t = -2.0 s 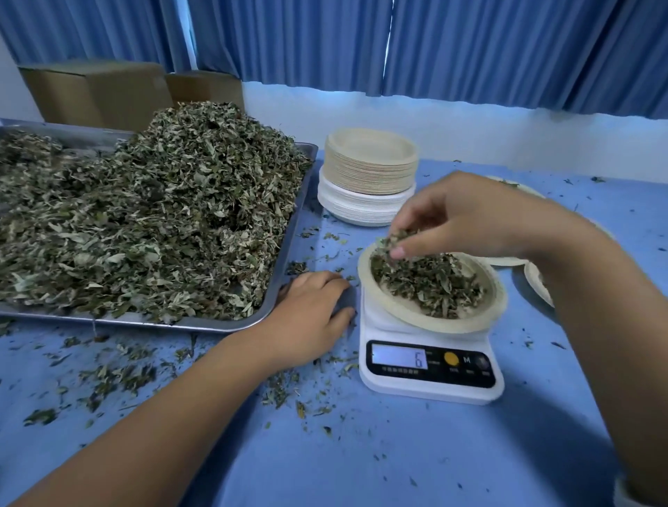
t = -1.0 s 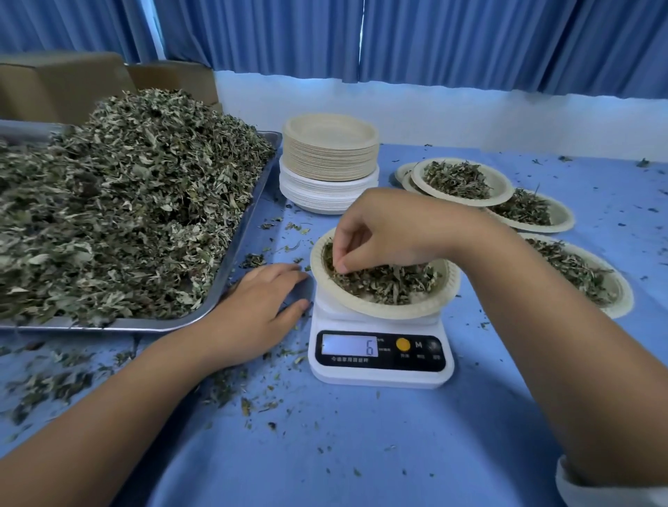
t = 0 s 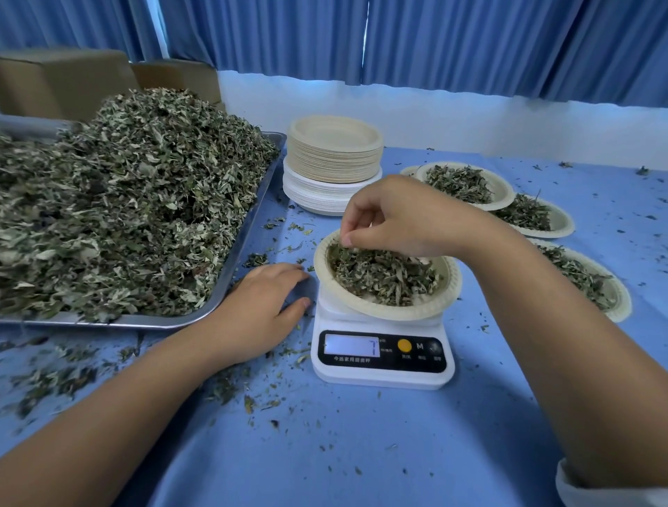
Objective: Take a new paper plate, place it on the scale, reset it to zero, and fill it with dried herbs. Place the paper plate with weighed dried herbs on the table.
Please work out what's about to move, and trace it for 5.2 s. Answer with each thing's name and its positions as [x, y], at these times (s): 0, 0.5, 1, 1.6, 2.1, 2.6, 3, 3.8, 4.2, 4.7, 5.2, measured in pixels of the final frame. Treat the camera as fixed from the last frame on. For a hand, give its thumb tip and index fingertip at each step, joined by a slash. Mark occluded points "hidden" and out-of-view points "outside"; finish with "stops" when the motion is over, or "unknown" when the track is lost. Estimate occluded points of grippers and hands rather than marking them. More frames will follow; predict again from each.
beige paper plate: [387, 274] [387, 274] [442, 249] [588, 230] [574, 237] [560, 236] stops
beige paper plate: [335, 134] [335, 134] [335, 134] [335, 134] [335, 134] [335, 134] [335, 134] [335, 134] [335, 134] [332, 132] [332, 117]
left hand: [310, 294]/[312, 265] [312, 249]/[320, 264] [369, 232]/[379, 253] [529, 224]/[529, 233] [534, 224]/[519, 247] [515, 230]/[501, 244] [517, 224]/[500, 239] [420, 189]/[414, 205] [318, 139]/[320, 137] [324, 135]/[329, 145] [334, 128]/[333, 138]
right hand: [342, 240]/[344, 244] [449, 230]/[442, 233] [494, 235]/[500, 240] [623, 221]/[640, 222] [604, 230]/[628, 238] [596, 226]/[620, 237] [601, 217]/[618, 234] [430, 180]/[426, 192] [353, 144]/[351, 149] [351, 140]/[348, 154] [355, 142]/[352, 142]

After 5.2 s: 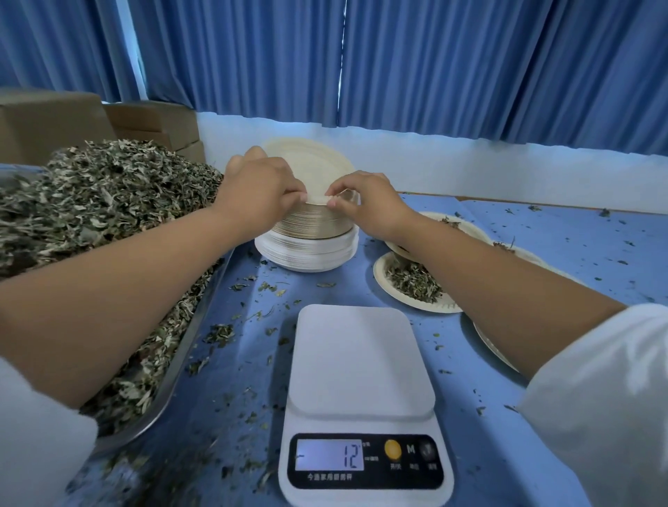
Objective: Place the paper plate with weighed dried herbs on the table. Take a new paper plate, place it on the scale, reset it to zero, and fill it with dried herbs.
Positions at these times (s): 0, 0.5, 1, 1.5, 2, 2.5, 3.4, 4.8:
beige paper plate: [305, 171] [334, 229] [349, 330] [352, 344] [353, 351] stops
left hand: [307, 185]/[306, 194] [319, 274]/[322, 267] [337, 392]/[346, 373] [340, 401]/[348, 376] [257, 328]/[266, 304] [262, 359]/[266, 372] [281, 362]/[284, 339] [281, 361]/[269, 349]
right hand: [330, 198]/[327, 197] [365, 280]/[356, 266] [391, 390]/[378, 368] [394, 425]/[385, 403] [433, 348]/[417, 350] [457, 351]/[461, 384] [419, 447]/[449, 452] [181, 303]/[196, 313]

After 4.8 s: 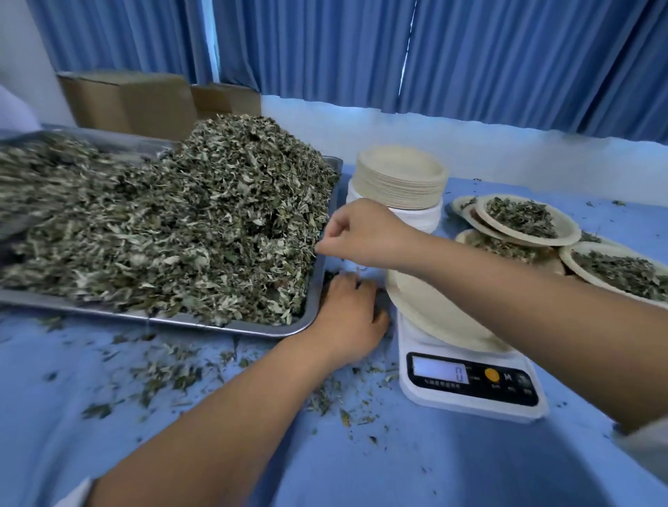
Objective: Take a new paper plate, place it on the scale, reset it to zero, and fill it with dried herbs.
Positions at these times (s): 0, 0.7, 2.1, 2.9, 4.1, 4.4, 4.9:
handful of dried herbs: hidden [278, 249] [449, 266] [440, 304] hidden hidden [443, 302]
small bunch of dried herbs: hidden hidden hidden hidden [272, 273] [271, 248] [378, 213]
left hand: [382, 304]/[368, 296] [381, 301]/[369, 289] [387, 303]/[378, 294] [388, 304]/[379, 288] [383, 300]/[374, 284] [382, 301]/[368, 292] [385, 302]/[377, 284]
right hand: [317, 244]/[327, 253] [267, 265]/[259, 238] [443, 274]/[450, 253] [424, 276]/[429, 285] [277, 292]/[252, 265] [264, 258]/[257, 237] [370, 225]/[364, 213]

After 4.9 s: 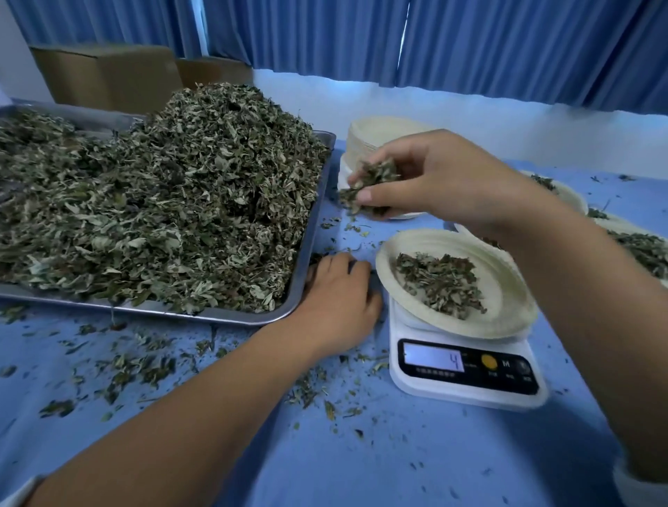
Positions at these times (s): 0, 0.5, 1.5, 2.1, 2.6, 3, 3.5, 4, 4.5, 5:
small bunch of dried herbs: [368, 186] [448, 232] [452, 264] hidden hidden hidden hidden hidden hidden hidden
small bunch of dried herbs: hidden hidden hidden hidden hidden [253, 250] [237, 232] [343, 152] [495, 223] [505, 280]
left hand: [379, 285]/[371, 266] [382, 287]/[372, 267] [381, 288]/[374, 261] [381, 290]/[373, 268] [376, 286]/[371, 269] [376, 286]/[370, 272] [376, 285]/[365, 279] [380, 284]/[371, 263] [383, 285]/[377, 263] [382, 288]/[378, 262]
right hand: [360, 201]/[353, 186] [428, 234]/[427, 236] [431, 242]/[429, 247] [376, 237]/[370, 240] [260, 280]/[234, 223] [248, 278]/[236, 243] [229, 246]/[229, 236] [346, 148]/[334, 148] [484, 231]/[468, 214] [476, 236]/[477, 238]

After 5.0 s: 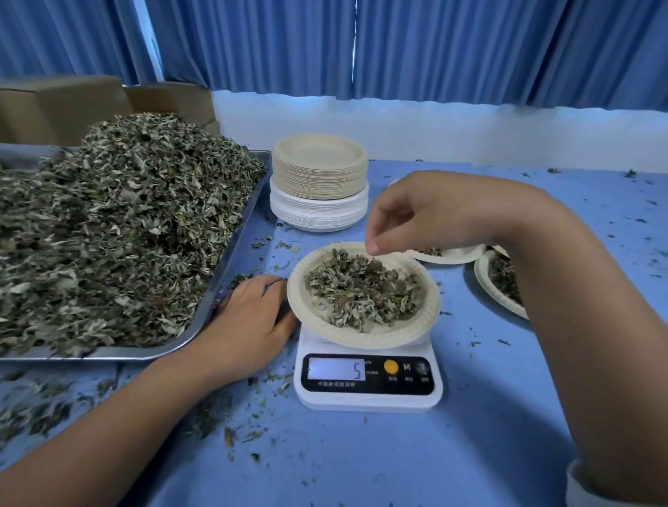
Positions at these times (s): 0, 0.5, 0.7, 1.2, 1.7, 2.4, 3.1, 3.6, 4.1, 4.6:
pinch of dried herbs: hidden hidden hidden hidden hidden [173, 240] [363, 245] [376, 266] hidden hidden
left hand: [301, 304]/[301, 278] [300, 305]/[298, 276] [299, 305]/[298, 279] [301, 305]/[300, 279] [298, 301]/[284, 302] [297, 301]/[293, 288] [302, 303]/[299, 280] stops
right hand: [360, 248]/[364, 249] [367, 256]/[372, 276] [362, 253]/[367, 274] [344, 245]/[345, 260] [180, 284]/[168, 275] [177, 249]/[172, 239] [360, 252]/[362, 247] [374, 260]/[374, 260] [370, 266]/[366, 272] [362, 263]/[356, 268]

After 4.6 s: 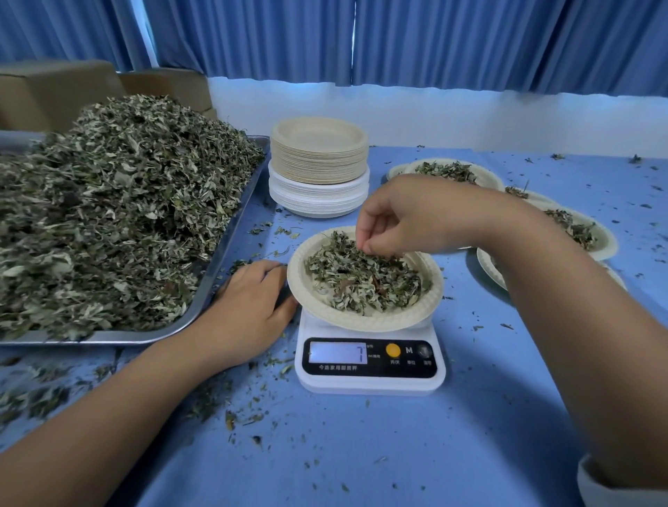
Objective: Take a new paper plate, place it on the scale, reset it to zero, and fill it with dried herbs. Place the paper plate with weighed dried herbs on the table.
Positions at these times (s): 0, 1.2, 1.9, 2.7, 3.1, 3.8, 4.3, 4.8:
beige paper plate: [365, 279] [365, 279] [430, 225] [571, 212] [567, 221] [559, 216] stops
left hand: [299, 289]/[298, 264] [272, 258]/[293, 275] [353, 203]/[365, 206] [495, 200]/[504, 206] [492, 215]/[501, 220] [477, 199]/[484, 206] [358, 181]/[366, 192] [300, 145]/[301, 164]
right hand: [363, 246]/[357, 251] [401, 243]/[421, 249] [474, 204]/[475, 210] [619, 214]/[639, 203] [610, 220]/[626, 210] [597, 179]/[586, 172] [356, 161]/[351, 156] [331, 148]/[328, 161]

